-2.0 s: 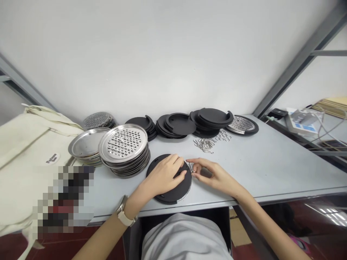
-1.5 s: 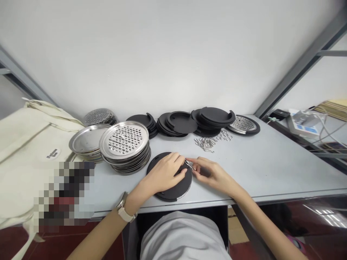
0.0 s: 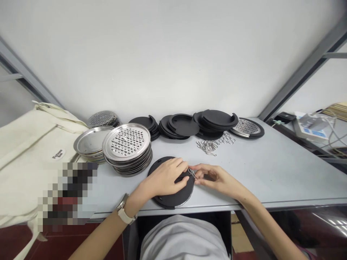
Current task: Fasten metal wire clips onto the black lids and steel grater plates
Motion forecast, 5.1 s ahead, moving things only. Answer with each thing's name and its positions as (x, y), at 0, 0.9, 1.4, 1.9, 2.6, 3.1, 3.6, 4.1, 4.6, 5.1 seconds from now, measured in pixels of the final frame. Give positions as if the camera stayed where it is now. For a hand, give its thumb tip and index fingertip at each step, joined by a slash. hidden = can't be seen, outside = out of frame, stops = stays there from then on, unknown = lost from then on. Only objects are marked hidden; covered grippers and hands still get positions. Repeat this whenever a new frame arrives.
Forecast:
right hand: (196, 181)/(188, 170) (196, 178)/(187, 168) (195, 180)/(189, 174) (195, 175)/(193, 176) (196, 177)/(197, 179) (194, 178)/(193, 176) (194, 171)/(190, 167) (195, 175)/(187, 167) (197, 179)/(186, 166) (197, 180)/(186, 166)

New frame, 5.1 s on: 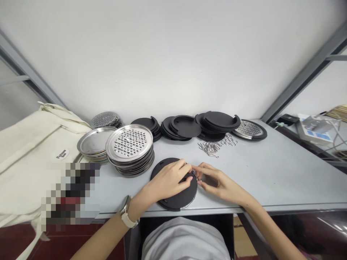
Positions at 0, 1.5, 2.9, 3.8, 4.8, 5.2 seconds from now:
right hand: (200, 181)/(188, 167) (201, 183)/(191, 168) (200, 176)/(198, 177) (199, 184)/(191, 173) (200, 180)/(191, 168) (198, 181)/(193, 171)

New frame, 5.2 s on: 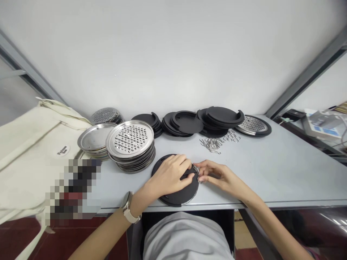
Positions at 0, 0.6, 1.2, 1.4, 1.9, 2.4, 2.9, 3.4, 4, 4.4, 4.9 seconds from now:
left hand: (192, 174)/(189, 171) (191, 173)/(189, 172) (193, 173)/(189, 171) (195, 172)/(189, 169) (193, 173)/(188, 169) (193, 170)/(186, 167) (197, 165)/(196, 166) (196, 164)/(197, 165) (197, 172)/(199, 165) stops
right hand: (200, 177)/(195, 168) (200, 178)/(197, 171) (201, 176)/(193, 165) (201, 174)/(193, 163) (201, 174)/(193, 164) (202, 170)/(195, 167) (203, 168)/(202, 168) (200, 170)/(202, 172) (200, 170)/(204, 175) stops

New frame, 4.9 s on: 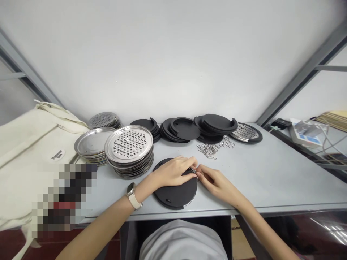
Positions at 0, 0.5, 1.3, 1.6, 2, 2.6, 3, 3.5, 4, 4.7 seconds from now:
black round lid with steel plate: (175, 183) (174, 183) (174, 183) (174, 183) (174, 183) (174, 183) (174, 183) (175, 182) (174, 180) (172, 174)
left hand: (195, 176)/(197, 170) (195, 176)/(199, 171) (196, 177)/(199, 172) (196, 176)/(198, 173) (196, 176)/(199, 174) (195, 175)/(197, 173) (196, 175)/(199, 173) (196, 175)/(201, 172) (194, 173)/(198, 170) (187, 171)/(194, 164)
right hand: (197, 174)/(203, 181) (197, 175)/(201, 181) (198, 175)/(201, 181) (198, 174)/(201, 180) (198, 173)/(201, 180) (198, 172)/(201, 181) (197, 172)/(200, 182) (198, 173)/(202, 182) (197, 172)/(197, 178) (194, 173)/(194, 177)

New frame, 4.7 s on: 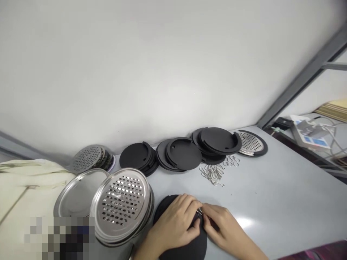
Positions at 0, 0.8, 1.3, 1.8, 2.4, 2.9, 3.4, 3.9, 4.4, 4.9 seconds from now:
metal wire clip: (200, 211) (202, 215) (202, 218) (202, 219) (200, 215) (201, 217) (200, 218) (201, 215) (201, 214) (202, 217)
black round lid with steel plate: (180, 231) (182, 239) (181, 241) stops
left hand: (196, 222)/(203, 212) (199, 224)/(205, 218) (199, 225)/(208, 221) (199, 225)/(207, 222) (199, 225)/(207, 221) (198, 225)/(208, 216) (199, 226)/(208, 217) (201, 226)/(206, 219) (201, 225)/(206, 218) (201, 227)/(208, 220)

